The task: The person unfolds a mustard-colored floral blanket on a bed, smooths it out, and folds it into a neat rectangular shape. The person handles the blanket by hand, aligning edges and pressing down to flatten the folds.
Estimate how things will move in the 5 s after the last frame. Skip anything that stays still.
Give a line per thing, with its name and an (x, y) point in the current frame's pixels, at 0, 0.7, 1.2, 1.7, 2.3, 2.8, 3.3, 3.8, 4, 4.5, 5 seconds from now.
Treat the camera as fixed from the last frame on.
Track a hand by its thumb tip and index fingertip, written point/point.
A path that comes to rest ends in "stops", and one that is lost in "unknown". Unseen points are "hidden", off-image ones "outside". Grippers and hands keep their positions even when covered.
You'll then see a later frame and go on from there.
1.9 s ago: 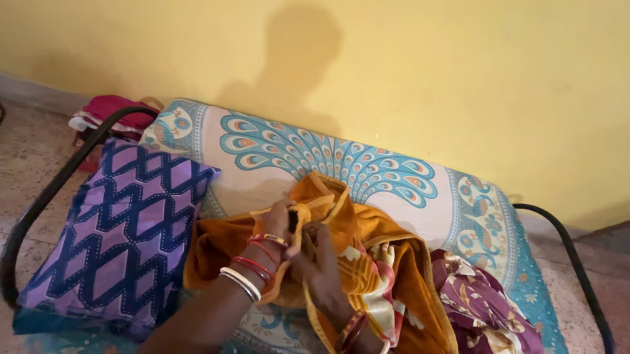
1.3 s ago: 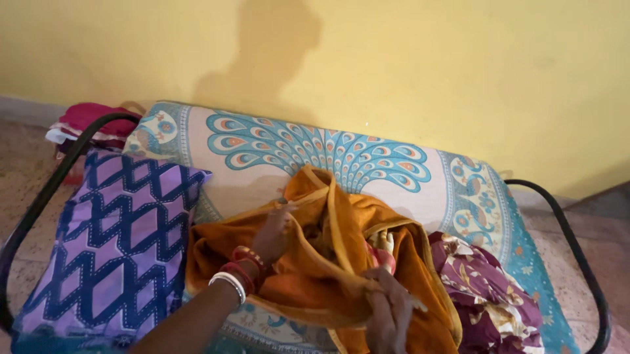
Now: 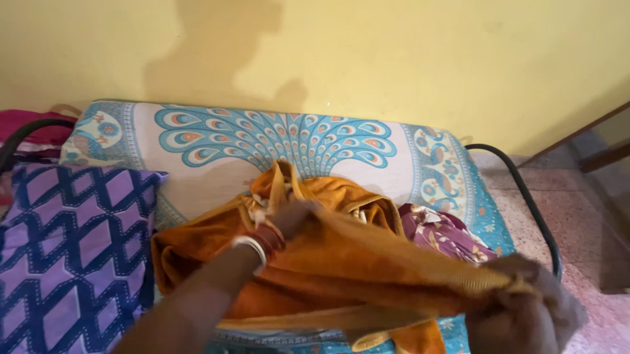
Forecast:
mustard floral blanket: (320, 264) (294, 108) (287, 206) (252, 235) (238, 239) (238, 239) (240, 243) (246, 240) (249, 241) (249, 239) (195, 201)
left hand: (311, 213)/(322, 203) outside (179, 162)/(187, 140) (277, 215)/(266, 180) (272, 186)/(279, 177) (267, 187)/(271, 184) (274, 204)/(271, 183) (249, 188)/(257, 177) (241, 183)/(246, 170) (204, 174)/(212, 161) outside
right hand: (502, 275)/(486, 272) outside (406, 137)/(393, 118) (307, 187)/(295, 160) (288, 183)/(292, 172) (283, 196)/(285, 187) (281, 197)/(280, 184) (279, 222)/(287, 213) (293, 231)/(298, 215) (294, 233)/(297, 222) (365, 175)/(353, 167)

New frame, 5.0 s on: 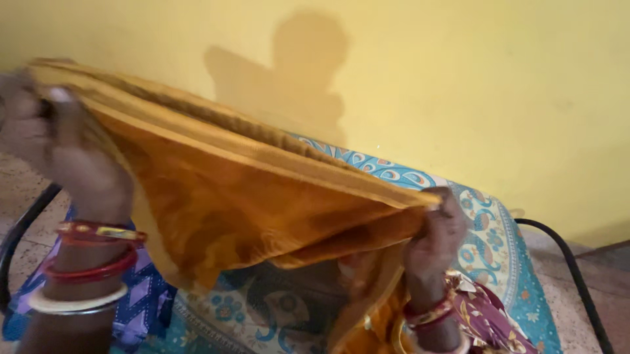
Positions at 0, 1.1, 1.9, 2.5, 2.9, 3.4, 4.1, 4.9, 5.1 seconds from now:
mustard floral blanket: (271, 202) (298, 243) (306, 260) (307, 251) (329, 213) (289, 267) (300, 288) (303, 275) (308, 259)
left hand: (94, 91)/(95, 103) (298, 285)/(309, 249) (321, 241)/(327, 218) (273, 195)/(276, 175) (226, 133)/(217, 117) (185, 211)/(186, 193) (338, 279)/(309, 262) (314, 218)/(302, 214) (300, 209)/(286, 210)
right hand: (425, 214)/(414, 204) (304, 281)/(300, 266) (329, 283)/(340, 279) (324, 273)/(332, 267) (556, 181)/(554, 159) (374, 247)/(370, 229) (335, 256)/(331, 247) (379, 300)/(391, 294) (415, 275)/(421, 274)

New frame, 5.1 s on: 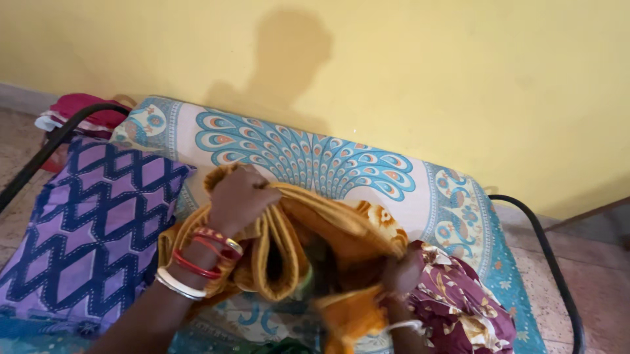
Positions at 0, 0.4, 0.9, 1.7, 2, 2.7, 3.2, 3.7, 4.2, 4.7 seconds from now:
mustard floral blanket: (290, 246) (302, 218) (280, 241) (281, 239) (284, 247) (273, 259) (268, 255) (257, 249) (228, 240) (223, 248)
left hand: (277, 196)/(263, 198) (224, 172)/(214, 168) (243, 193)/(233, 194) (241, 189)/(233, 190) (247, 200)/(234, 193) (233, 237)/(221, 224) (206, 227)/(203, 209) (239, 223)/(235, 198) (270, 245)/(272, 240) (301, 274)/(304, 245)
right hand: (396, 255)/(402, 253) (448, 164)/(441, 153) (340, 240)/(338, 233) (337, 291)/(343, 279) (407, 262)/(408, 263) (345, 247)/(338, 222) (319, 269)/(322, 254) (320, 257)/(322, 237) (309, 269)/(313, 241) (306, 253)/(294, 241)

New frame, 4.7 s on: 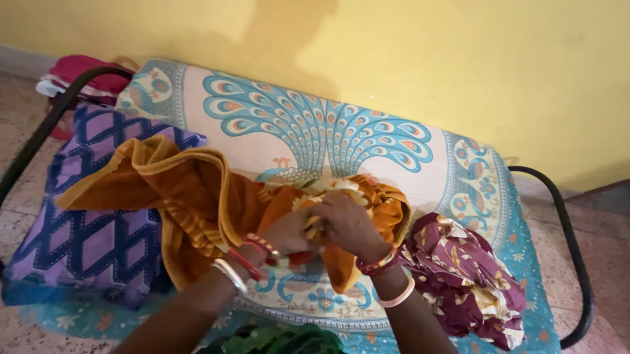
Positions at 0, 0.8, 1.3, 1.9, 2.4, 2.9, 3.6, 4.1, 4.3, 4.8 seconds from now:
mustard floral blanket: (241, 216) (240, 208) (241, 205) (238, 202) (239, 199) (245, 199) (245, 201) (283, 162) (255, 176) (234, 215)
left hand: (320, 245)/(324, 215) (305, 194)/(312, 204) (329, 192)/(331, 202) (328, 202)/(327, 185) (316, 180)/(323, 162) (297, 162)/(299, 148) (298, 174)/(305, 159) (174, 67)/(171, 50) (142, 58)/(138, 39) (240, 146)/(231, 139)
right hand: (327, 224)/(315, 211) (352, 222)/(353, 216) (338, 203)/(343, 191) (334, 195)/(342, 179) (340, 228)/(351, 218) (382, 225)/(378, 221) (350, 235)/(357, 218) (484, 148)/(484, 141) (390, 168)/(391, 153) (343, 235)/(343, 212)

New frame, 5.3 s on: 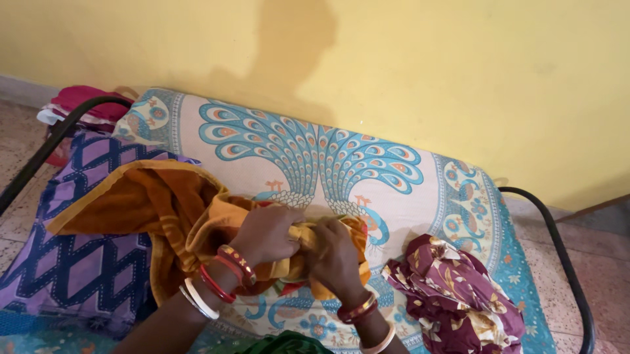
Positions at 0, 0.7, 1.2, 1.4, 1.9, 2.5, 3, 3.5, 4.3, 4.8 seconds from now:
mustard floral blanket: (217, 236) (217, 227) (220, 228) (225, 227) (224, 233) (230, 231) (242, 236) (244, 237) (265, 239) (257, 238)
left hand: (294, 242)/(300, 220) (283, 218)/(291, 197) (268, 213)/(275, 198) (268, 214)/(276, 198) (280, 217)/(288, 202) (264, 206)/(271, 190) (247, 195)/(253, 182) (238, 195)/(243, 182) (223, 201)/(226, 186) (243, 220)/(247, 206)
right hand: (304, 249)/(308, 226) (326, 260)/(335, 242) (329, 268)/(334, 249) (329, 286)/(327, 274) (321, 303)/(326, 277) (329, 294)/(333, 293) (361, 288)/(367, 282) (367, 298)/(386, 285) (421, 272)/(428, 260) (417, 296)/(423, 294)

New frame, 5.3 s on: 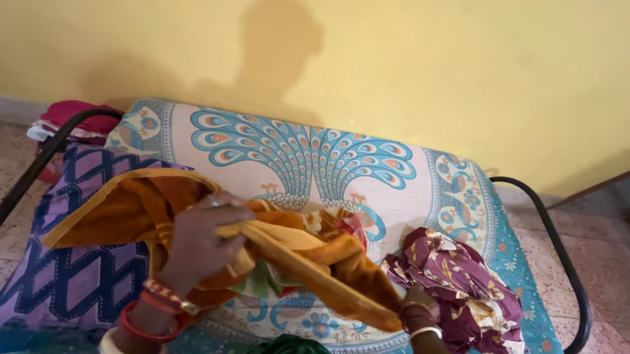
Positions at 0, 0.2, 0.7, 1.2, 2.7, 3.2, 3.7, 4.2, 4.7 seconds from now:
mustard floral blanket: (241, 246) (240, 250) (239, 243) (245, 250) (233, 251) (215, 257) (212, 262) (243, 264) (260, 256)
left hand: (242, 233)/(250, 215) (193, 211)/(198, 190) (164, 215)/(161, 198) (138, 218)/(131, 202) (219, 187)/(215, 192) (315, 231)/(298, 217) (292, 237)/(291, 230) (272, 245)/(272, 235) (283, 251)/(286, 237)
right hand: (413, 293)/(416, 297) (410, 299)/(409, 303) (473, 259)/(472, 252) (461, 281)/(447, 262) (357, 245)/(358, 230) (286, 256)/(290, 226) (308, 240)/(306, 227) (403, 241)/(397, 235) (473, 228)/(468, 222)

